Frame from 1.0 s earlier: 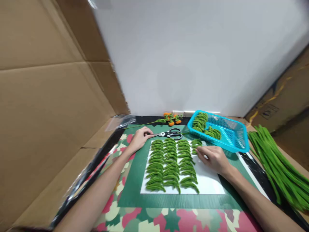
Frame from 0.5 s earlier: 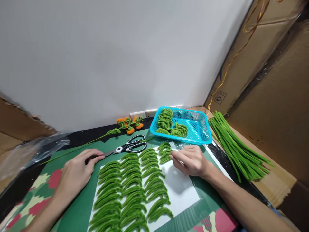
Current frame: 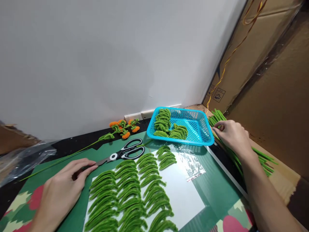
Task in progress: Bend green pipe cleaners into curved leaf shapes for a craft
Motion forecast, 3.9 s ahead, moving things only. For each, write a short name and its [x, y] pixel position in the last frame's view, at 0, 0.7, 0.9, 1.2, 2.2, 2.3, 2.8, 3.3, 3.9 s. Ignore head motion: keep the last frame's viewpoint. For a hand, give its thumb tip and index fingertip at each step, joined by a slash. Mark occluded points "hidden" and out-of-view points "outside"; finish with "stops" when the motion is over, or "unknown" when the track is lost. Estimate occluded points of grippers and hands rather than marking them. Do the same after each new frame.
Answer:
green pipe cleaner: hidden hidden hidden [222, 136] [177, 158] [178, 160] [158, 203] [149, 188] [155, 196]
left hand: [90, 166]/[94, 166] [89, 167]/[93, 162] [89, 167]/[93, 163] [85, 170]/[89, 166] [143, 206]/[156, 195] [142, 207]/[153, 200] outside/[149, 222] [127, 196]/[138, 190] [133, 204]/[138, 200]
right hand: [214, 128]/[214, 129] [216, 137]/[216, 137] [217, 133]/[218, 135] [217, 121]/[221, 121] [179, 151]/[184, 148] [176, 158]/[183, 153] [176, 177]/[156, 185] [176, 174]/[151, 180] [176, 182]/[160, 182]

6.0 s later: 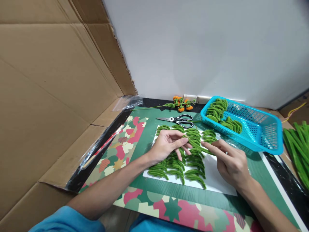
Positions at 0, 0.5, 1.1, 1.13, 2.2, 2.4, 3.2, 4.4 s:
green pipe cleaner: [199, 149] [200, 147] [205, 132] [204, 132] [208, 130] [207, 129] [201, 135] [201, 132]
left hand: [191, 139]/[189, 142] [191, 141]/[190, 140] [183, 131]/[183, 135] [183, 130]/[183, 135] [183, 132]/[184, 135] [182, 130]/[182, 133] [182, 128]/[180, 132] [187, 132]/[183, 130]
right hand: [219, 150]/[203, 145] [220, 150]/[204, 146] [216, 141]/[216, 128] [216, 141]/[216, 128] [223, 140]/[229, 127] [222, 141]/[226, 129] [217, 142]/[221, 135] [218, 140]/[218, 135]

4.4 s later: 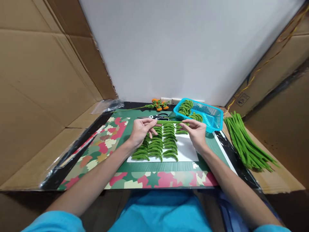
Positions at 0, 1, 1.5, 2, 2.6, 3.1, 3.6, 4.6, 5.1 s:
green pipe cleaner: [170, 122] [168, 127] [171, 125] [168, 127] [169, 128] [169, 131] [169, 133] [166, 131] [166, 131]
left hand: [160, 122]/[158, 123] [155, 123]/[155, 124] [159, 126]/[158, 125] [157, 124]/[156, 125] [157, 124]/[157, 125] [163, 131]/[162, 130] [167, 136]/[166, 134] [162, 128]/[160, 127] [163, 128]/[161, 126]
right hand: [180, 125]/[182, 123] [181, 132]/[182, 128] [186, 125]/[186, 123] [181, 128]/[183, 126] [178, 133]/[181, 128] [174, 134]/[175, 132] [172, 136]/[170, 133] [172, 136]/[171, 139] [171, 137]/[171, 140]

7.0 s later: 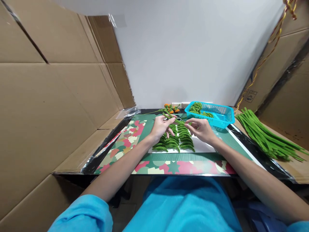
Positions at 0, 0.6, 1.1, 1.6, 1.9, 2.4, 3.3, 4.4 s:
left hand: [178, 118]/[177, 117] [180, 120]/[178, 119] [180, 119]/[175, 118] [179, 119]/[176, 118] [176, 118]/[174, 117] [181, 121]/[177, 120] [174, 113]/[172, 115] [171, 111]/[167, 114]

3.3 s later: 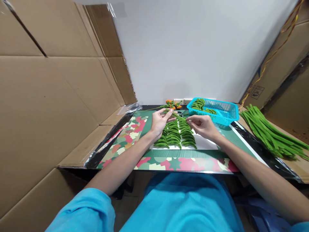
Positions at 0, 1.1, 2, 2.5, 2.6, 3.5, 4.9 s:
left hand: [175, 109]/[174, 110] [172, 106]/[168, 110] [170, 105]/[172, 113] [174, 109]/[174, 112] [175, 110]/[175, 112] [183, 118]/[180, 117] [182, 116]/[178, 116]

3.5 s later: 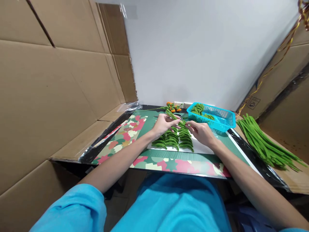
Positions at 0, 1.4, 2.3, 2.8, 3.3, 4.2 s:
left hand: [183, 120]/[181, 119] [182, 118]/[178, 119] [179, 115]/[176, 116] [177, 112]/[177, 114] [173, 110]/[177, 114] [182, 119]/[180, 118]
right hand: [186, 126]/[184, 126] [188, 124]/[186, 124] [190, 123]/[189, 124] [191, 121]/[190, 123] [192, 122]/[190, 122] [188, 125]/[186, 125]

